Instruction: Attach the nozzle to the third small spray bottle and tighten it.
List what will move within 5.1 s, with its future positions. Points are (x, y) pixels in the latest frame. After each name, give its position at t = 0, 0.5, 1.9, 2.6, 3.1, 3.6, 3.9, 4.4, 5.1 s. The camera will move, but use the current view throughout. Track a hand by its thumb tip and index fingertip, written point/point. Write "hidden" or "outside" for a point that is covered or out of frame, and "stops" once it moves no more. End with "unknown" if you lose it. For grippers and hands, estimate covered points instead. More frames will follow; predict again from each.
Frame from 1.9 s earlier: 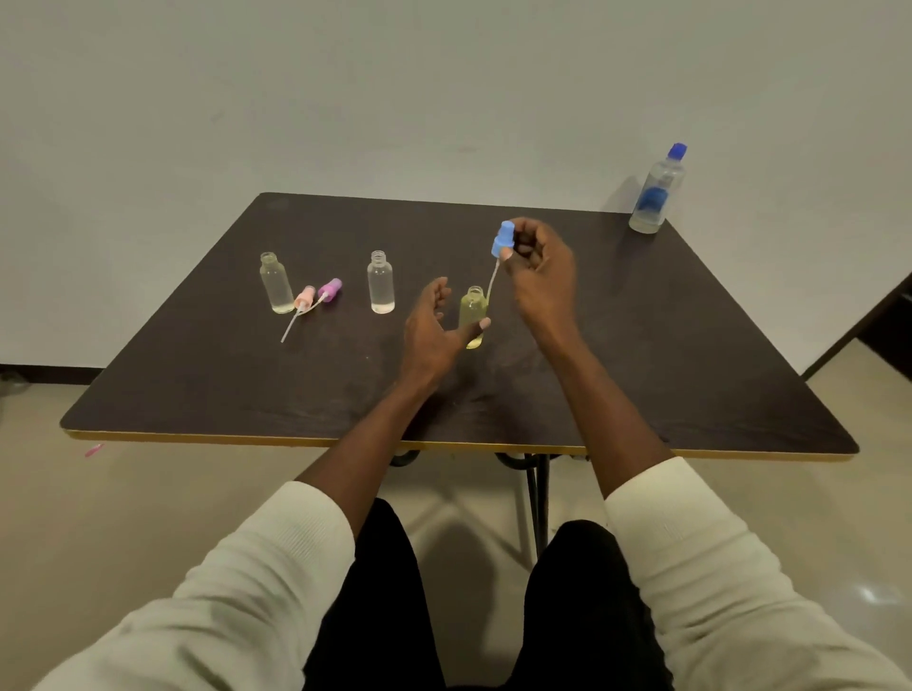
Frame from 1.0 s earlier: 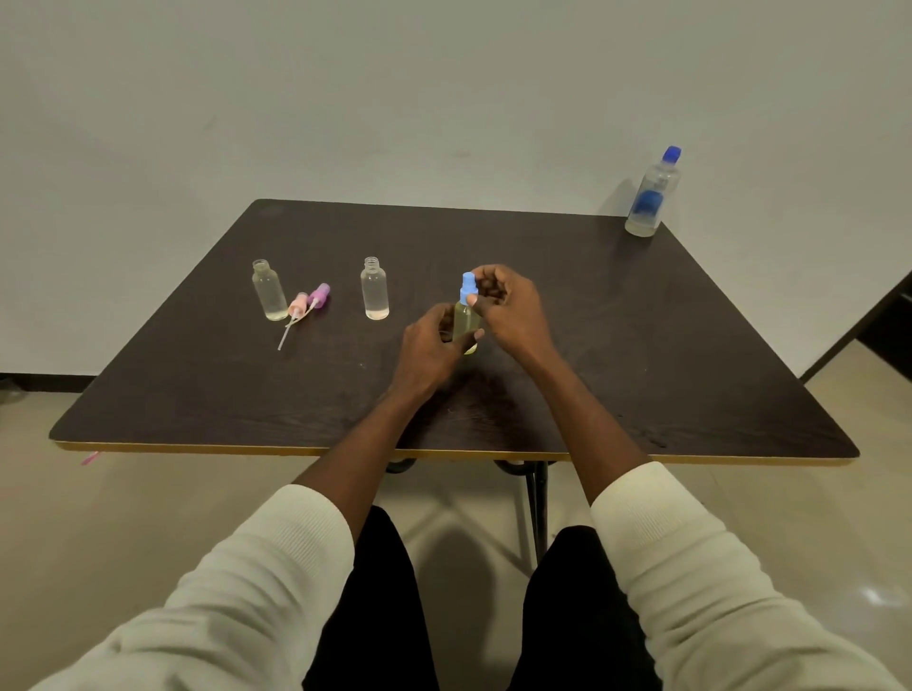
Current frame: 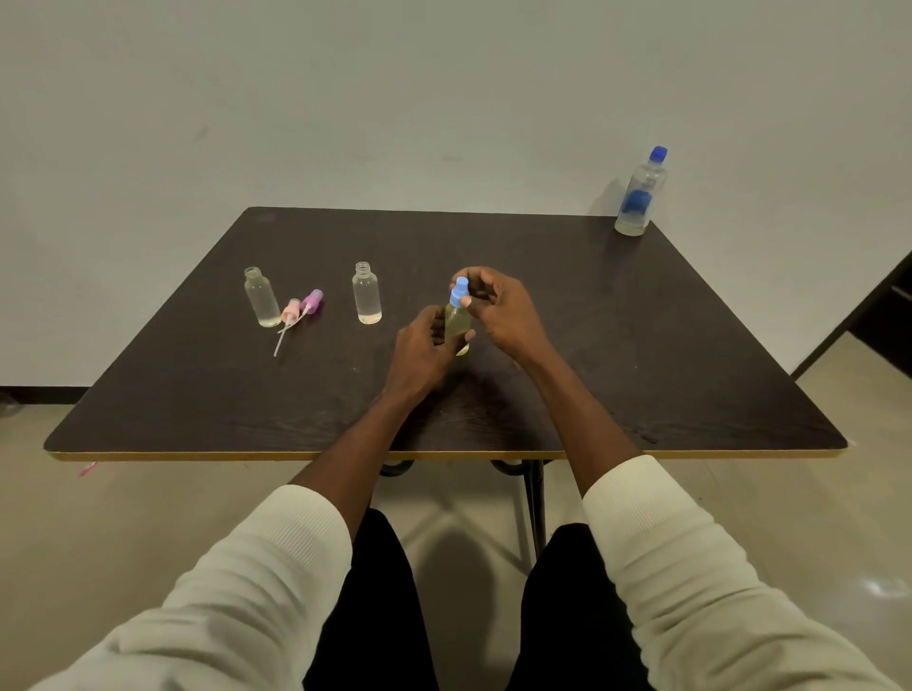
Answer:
left hand: (473, 328)/(455, 320) (473, 332)/(457, 318) (472, 331)/(456, 316) (473, 332)/(457, 314) (474, 333)/(456, 315) (474, 334)/(457, 317) (472, 335)/(457, 318) (434, 332)/(434, 311) (265, 333)/(264, 317)
right hand: (467, 298)/(458, 281) (452, 305)/(468, 298) (457, 299)/(458, 289) (449, 298)/(466, 281) (459, 302)/(457, 283) (456, 296)/(457, 301) (450, 298)/(458, 294) (466, 328)/(473, 320) (329, 328)/(310, 314)

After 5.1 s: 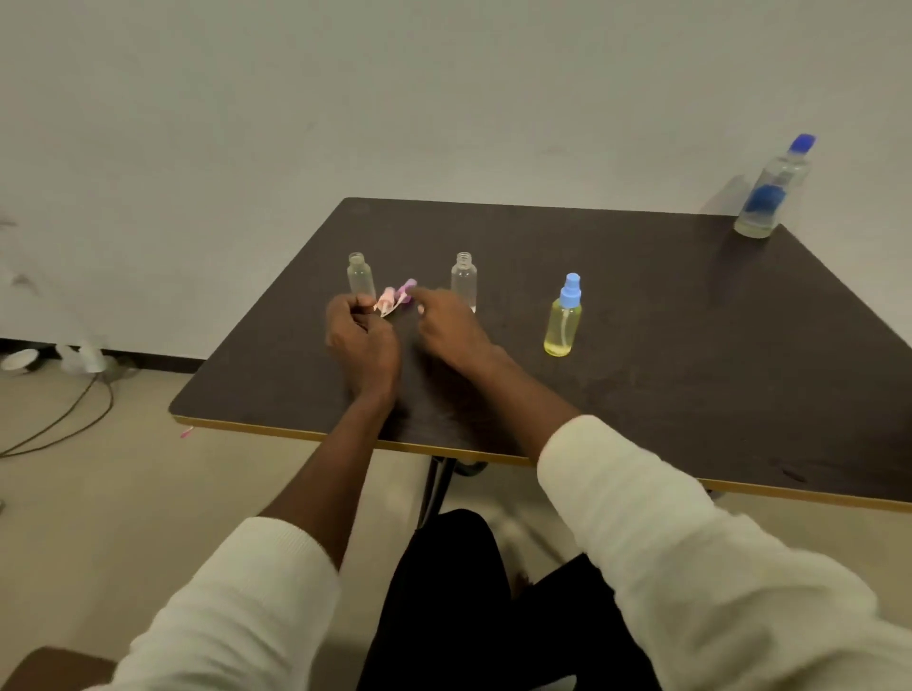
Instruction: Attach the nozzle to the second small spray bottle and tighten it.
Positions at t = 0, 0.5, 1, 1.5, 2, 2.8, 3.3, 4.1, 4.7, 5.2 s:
small clear bottle: (463, 282) (463, 282) (463, 282) (463, 282) (463, 282) (462, 286) (466, 299) (472, 300) (490, 306) (497, 309)
purple spray nozzle: (406, 291) (417, 283) (430, 273) (477, 195) (471, 195) (463, 249) (470, 259) (468, 270) (491, 276) (499, 279)
left hand: (366, 319)/(367, 303) (371, 315)/(369, 311) (379, 313)/(383, 307) (477, 298)/(432, 258) (477, 286)/(456, 272) (473, 286)/(465, 276) (481, 306)/(468, 292) (485, 304)/(463, 292) (505, 309)/(485, 293) (512, 312)/(489, 294)
right hand: (426, 319)/(407, 304) (396, 304)/(402, 315) (434, 278)/(422, 285) (476, 205)/(474, 195) (475, 204)/(469, 190) (464, 251)/(460, 246) (457, 267)/(481, 244) (474, 255)/(466, 256) (466, 249)/(493, 256) (490, 263)/(495, 263)

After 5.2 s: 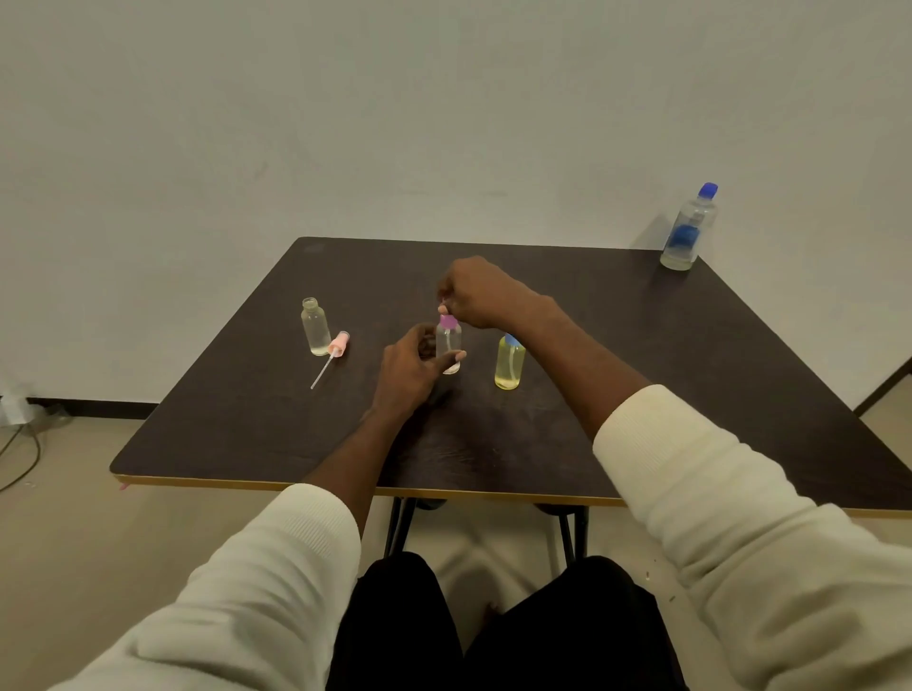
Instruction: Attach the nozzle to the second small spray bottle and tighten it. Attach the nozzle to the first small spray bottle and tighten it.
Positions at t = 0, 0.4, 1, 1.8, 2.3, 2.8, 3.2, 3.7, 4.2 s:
small clear bottle: (315, 328) (315, 328) (315, 328) (314, 322) (317, 325) (342, 346) (346, 351) stops
peach-pink spray nozzle: (338, 345) (338, 345) (338, 345) (336, 346) (358, 347) (357, 266) (341, 276) (338, 317) (338, 318)
left hand: (463, 351)/(441, 333) (464, 354)/(448, 338) (417, 345)/(413, 335) (327, 326)/(297, 311) (332, 330)/(314, 311) (355, 353)/(335, 330) (359, 358)/(338, 335) (357, 358)/(348, 341) (355, 357)/(345, 344)
right hand: (440, 307)/(445, 306) (430, 306)/(462, 313) (439, 279)/(434, 289) (339, 347)/(325, 354) (348, 342)/(359, 338) (373, 281)/(357, 272) (363, 291)/(345, 289) (353, 326)/(335, 320) (336, 335)/(339, 309)

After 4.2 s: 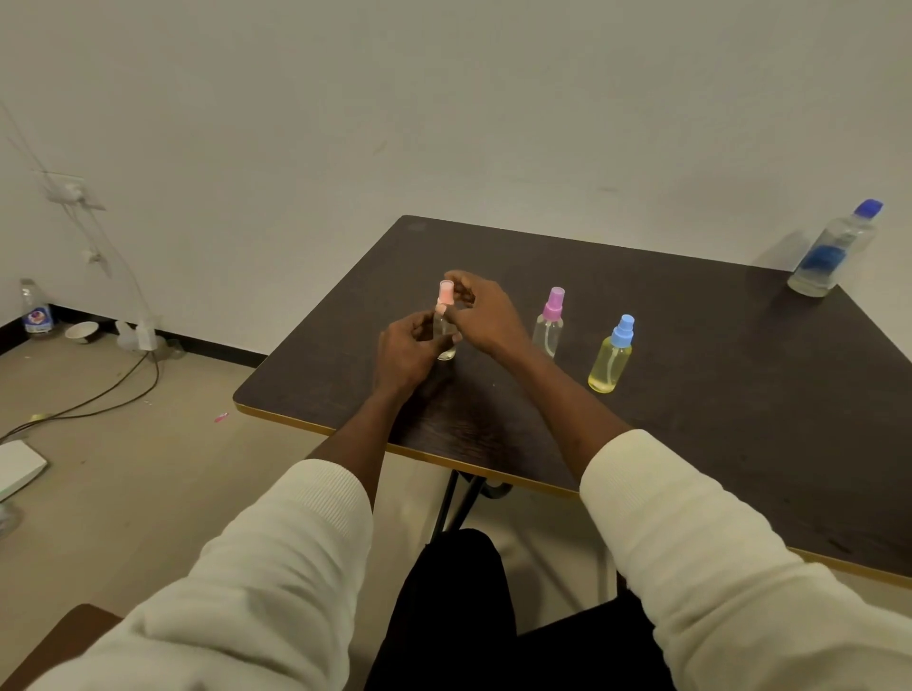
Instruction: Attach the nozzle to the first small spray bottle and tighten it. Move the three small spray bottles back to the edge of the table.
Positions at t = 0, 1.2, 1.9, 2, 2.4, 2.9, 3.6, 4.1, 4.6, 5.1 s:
small clear bottle: (546, 336) (546, 336) (546, 336) (546, 336) (546, 336) (546, 336) (522, 272) (515, 227) (512, 216) (512, 216)
purple spray nozzle: (554, 302) (554, 302) (554, 302) (554, 302) (554, 302) (554, 302) (529, 243) (519, 203) (516, 192) (516, 191)
small clear bottle: (445, 331) (451, 332) (451, 332) (451, 333) (451, 333) (463, 333) (477, 259) (490, 221) (491, 214) (492, 214)
peach-pink spray nozzle: (446, 293) (451, 298) (452, 296) (453, 296) (454, 296) (464, 298) (478, 231) (494, 199) (494, 192) (495, 191)
left hand: (455, 334)/(446, 320) (462, 334)/(452, 318) (463, 335)/(454, 317) (462, 336)/(454, 318) (459, 338)/(451, 327) (475, 340)/(459, 318) (486, 263)/(481, 254) (495, 228)/(489, 221) (495, 218)/(488, 215) (495, 223)/(483, 214)
right hand: (442, 310)/(446, 285) (452, 312)/(448, 299) (449, 310)/(451, 289) (445, 310)/(454, 288) (448, 308)/(452, 296) (525, 354)/(559, 339) (513, 282)/(525, 267) (511, 237)/(518, 226) (509, 224)/(514, 220) (508, 231)/(516, 230)

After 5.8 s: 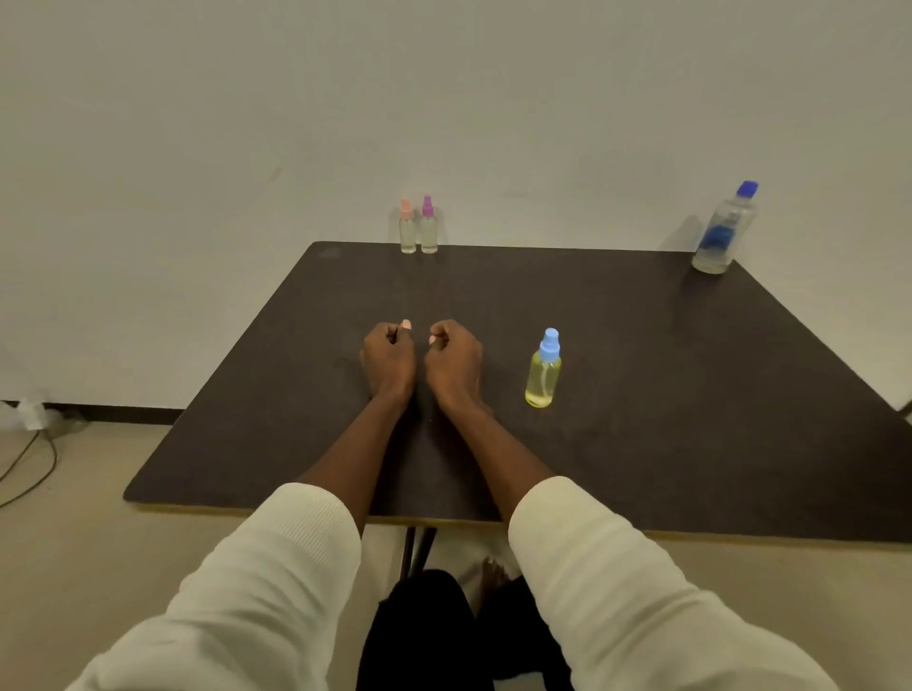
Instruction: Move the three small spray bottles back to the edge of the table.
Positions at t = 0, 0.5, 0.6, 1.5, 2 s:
small bottle of yellow liquid: (542, 380) (542, 380) (542, 380) (465, 262) (451, 233)
blue spray nozzle: (550, 345) (550, 345) (550, 345) (465, 236) (452, 209)
left hand: (403, 321)/(410, 343) (484, 379)/(485, 397) (481, 376)/(481, 389) (430, 264)/(429, 273) (426, 259)/(424, 267)
right hand: (442, 348)/(429, 342) (528, 404)/(556, 392) (526, 398)/(565, 378) (457, 276)/(461, 273) (444, 242)/(454, 244)

